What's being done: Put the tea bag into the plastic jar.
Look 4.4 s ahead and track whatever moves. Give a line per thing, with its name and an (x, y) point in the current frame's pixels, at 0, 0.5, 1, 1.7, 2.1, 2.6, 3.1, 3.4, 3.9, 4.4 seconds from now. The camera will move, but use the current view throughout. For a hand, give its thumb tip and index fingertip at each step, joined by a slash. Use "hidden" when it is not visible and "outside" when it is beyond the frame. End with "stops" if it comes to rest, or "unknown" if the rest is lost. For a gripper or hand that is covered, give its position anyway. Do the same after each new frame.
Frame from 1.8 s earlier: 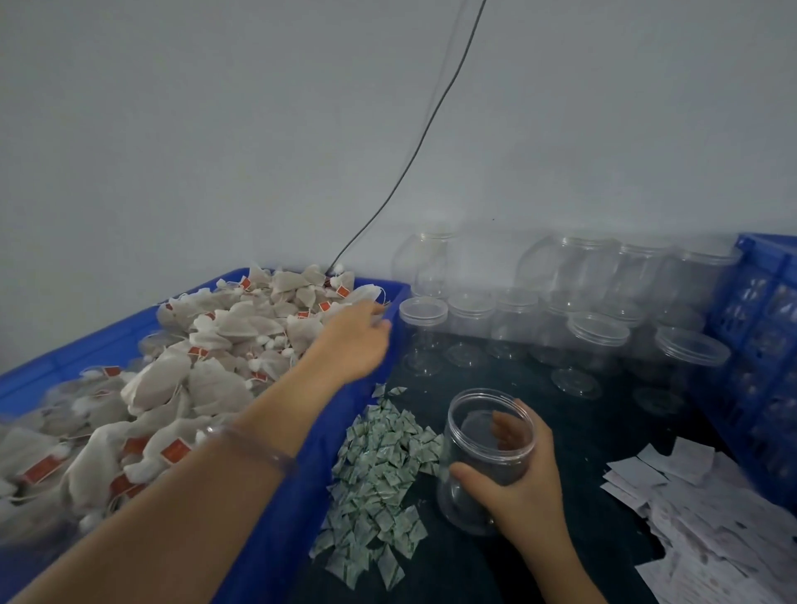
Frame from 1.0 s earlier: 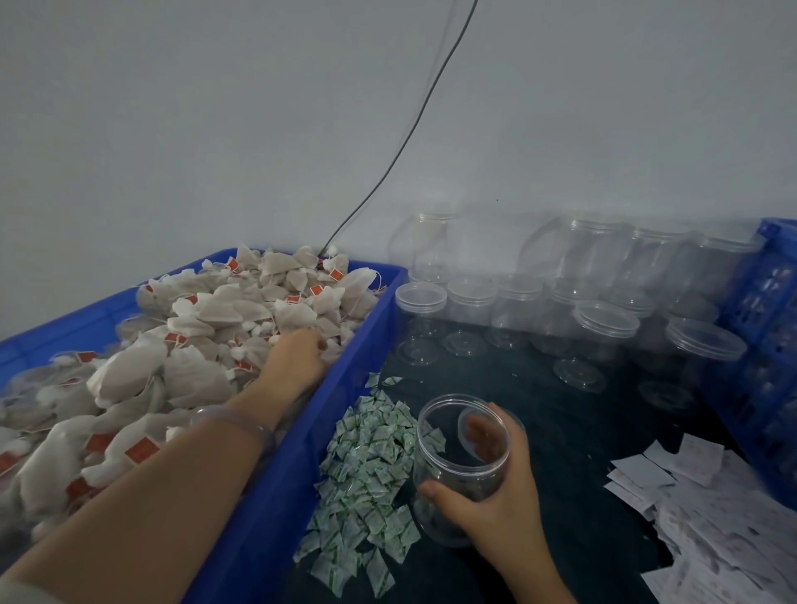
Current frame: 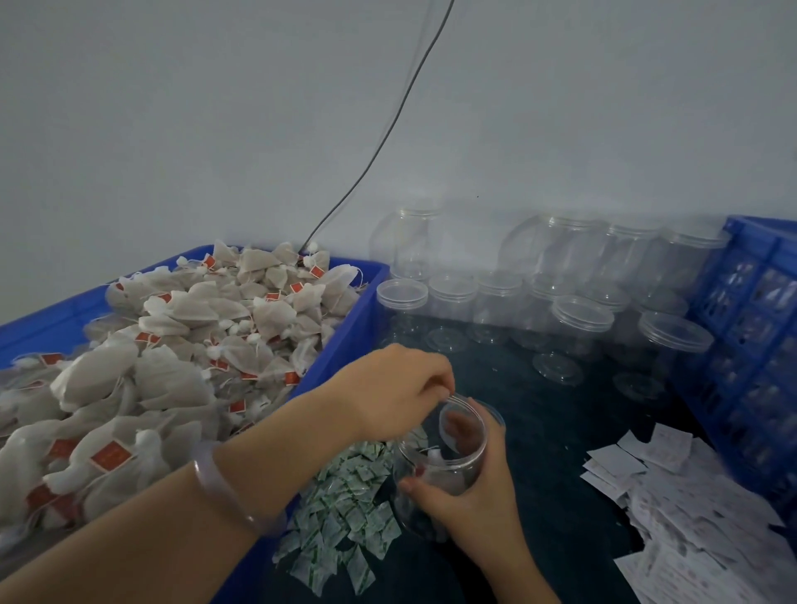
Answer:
white tea bag with red tag: (431, 471) (439, 487) (438, 484) hidden hidden hidden hidden hidden hidden hidden
white tea bag with red tag: hidden hidden hidden hidden hidden (284, 320) (439, 414) (430, 446) (423, 454) (423, 455)
left hand: (447, 384)/(453, 388) (281, 338)/(272, 291) (283, 344)/(281, 342) (462, 406)/(458, 395) (226, 366)/(224, 348) (289, 319)/(279, 344) (436, 405)/(410, 410) (443, 415)/(449, 395) (253, 351)/(270, 332) (246, 359)/(257, 344)
right hand: (395, 493)/(448, 399) (393, 502)/(449, 401) (392, 504)/(447, 403) (397, 502)/(445, 401) (399, 510)/(448, 402) (397, 507)/(448, 405) (399, 498)/(449, 397) (400, 504)/(450, 400) stops

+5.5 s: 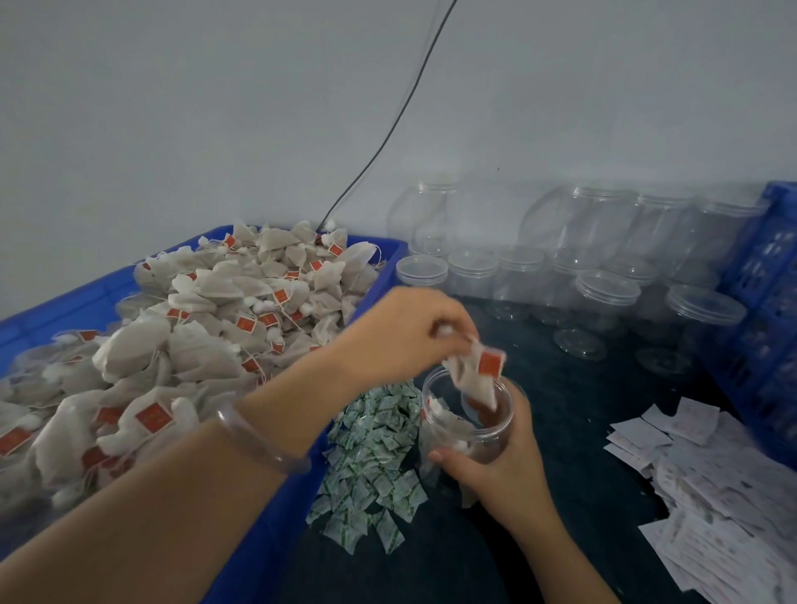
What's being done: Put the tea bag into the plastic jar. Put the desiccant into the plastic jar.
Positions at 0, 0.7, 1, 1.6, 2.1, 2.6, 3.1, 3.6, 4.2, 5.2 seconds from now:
clear plastic jar: (463, 437) (462, 435) (462, 435) (463, 436) (464, 436) (466, 437) (521, 442) (535, 459) stops
white tea bag with red tag: (474, 376) (470, 417) (470, 417) (471, 417) hidden hidden hidden hidden hidden hidden
white tea bag with red tag: hidden hidden hidden (334, 303) (463, 411) (467, 437) (511, 434) (524, 454) stops
small green desiccant packet: hidden hidden hidden hidden hidden hidden hidden hidden (466, 376) (535, 442)
left hand: (471, 339)/(480, 340) (300, 348)/(305, 338) (309, 352)/(300, 354) (334, 295)/(344, 289) (477, 389)/(487, 362) (474, 406)/(452, 428) (451, 296)/(468, 274) (432, 406)/(434, 404) (461, 385)/(465, 368) (478, 402)/(529, 403)
right hand: (428, 466)/(474, 374) (427, 471)/(470, 380) (428, 469)/(472, 379) (427, 467)/(473, 377) (427, 463)/(476, 371) (426, 473)/(476, 373) (480, 464)/(541, 380) (495, 490)/(553, 390) (496, 484)/(544, 397) (583, 429)/(543, 398)

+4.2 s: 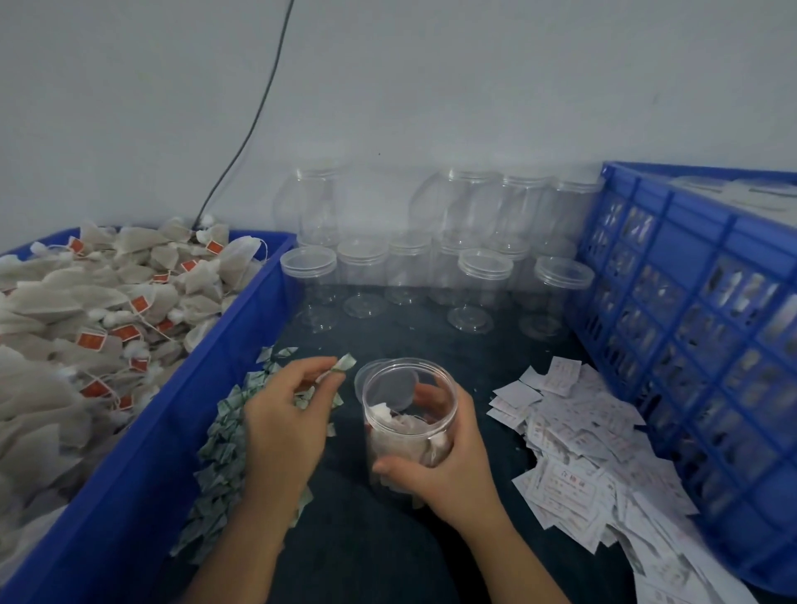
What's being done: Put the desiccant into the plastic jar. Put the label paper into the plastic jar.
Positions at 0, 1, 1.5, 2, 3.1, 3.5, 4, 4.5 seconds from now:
clear plastic lid: (385, 385) (385, 385) (385, 385) (385, 385) (385, 385) (385, 385) (385, 385) (418, 386)
small green desiccant packet: (341, 365) (408, 421) (413, 420) (414, 418) (415, 417) (411, 418) stops
white label paper with red print: hidden hidden hidden hidden (458, 342) (405, 412) (398, 450) (398, 449)
left hand: (338, 375)/(338, 357) (349, 390)/(406, 383) (352, 395)/(400, 386) (378, 397)/(399, 385) (357, 389)/(404, 378) (352, 382)/(409, 379) (346, 387)/(398, 381) (346, 384)/(398, 374)
right hand: (372, 469)/(420, 375) (443, 400)/(419, 376) (507, 384)/(527, 363) (486, 388)/(497, 389) (475, 331)/(467, 326) (392, 387)/(396, 388) (409, 371)/(420, 364) (432, 380)/(437, 369)

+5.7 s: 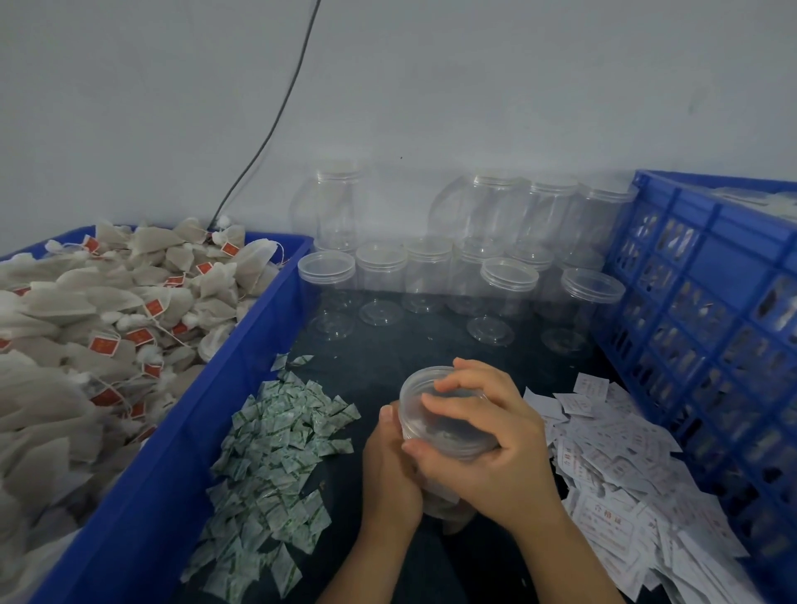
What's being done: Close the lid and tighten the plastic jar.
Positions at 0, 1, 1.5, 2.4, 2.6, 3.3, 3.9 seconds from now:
left hand: (391, 402)/(439, 413) (387, 403)/(441, 405) (384, 402)/(438, 404) (369, 399)/(428, 413) (372, 400)/(423, 420) (372, 397)/(432, 422) (376, 398)/(422, 423)
right hand: (408, 440)/(423, 396) (406, 440)/(421, 391) (403, 450)/(417, 402) (393, 443)/(393, 370) (396, 443)/(395, 366) (402, 461)/(381, 388) (393, 442)/(379, 386)

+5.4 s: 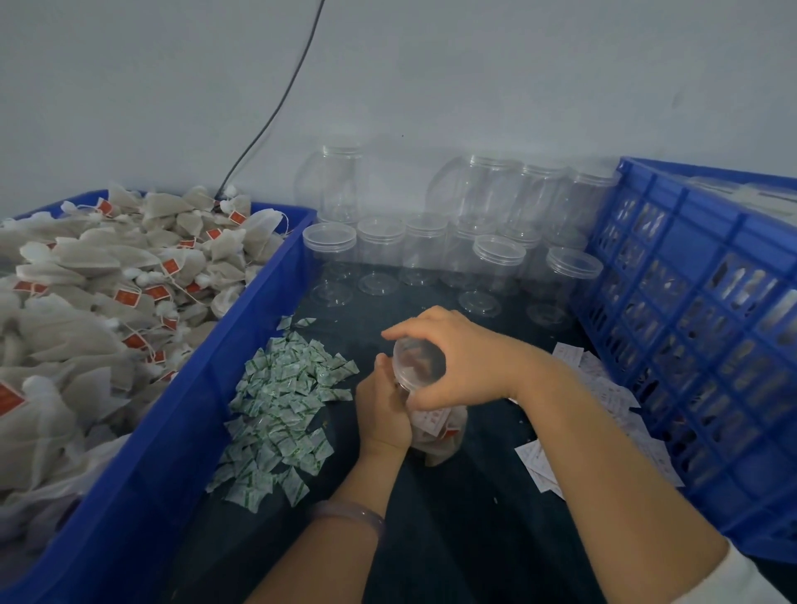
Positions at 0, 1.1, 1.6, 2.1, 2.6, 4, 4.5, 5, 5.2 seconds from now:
clear plastic lid: (437, 361) (445, 325) (436, 358) (435, 359) (437, 361) stops
left hand: (376, 354)/(408, 380) (377, 355)/(406, 375) (375, 352)/(412, 370) (377, 354)/(407, 375) (382, 358)/(411, 373) (383, 354)/(424, 362) (391, 359)/(415, 370) (423, 385)/(436, 366) (458, 455)/(433, 382)
right hand: (402, 401)/(377, 327) (391, 357)/(400, 281) (392, 382)/(389, 313) (384, 367)/(402, 316) (403, 390)/(450, 321) (381, 391)/(386, 327) (387, 378)/(393, 328) (391, 375)/(392, 327) (394, 378)/(393, 332)

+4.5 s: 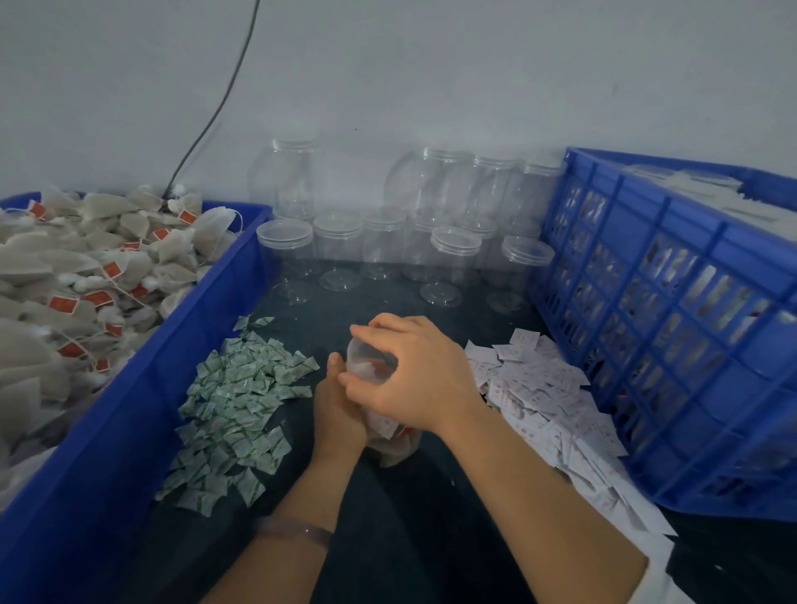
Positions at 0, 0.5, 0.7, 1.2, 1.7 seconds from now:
left hand: (348, 353)/(373, 362) (371, 374)/(391, 357) (413, 442)/(390, 373) (420, 436)/(387, 377) (419, 441)/(391, 386)
right hand: (339, 371)/(346, 321) (343, 367)/(345, 320) (347, 371)/(346, 325) (343, 363)/(352, 320) (345, 365)/(372, 319)

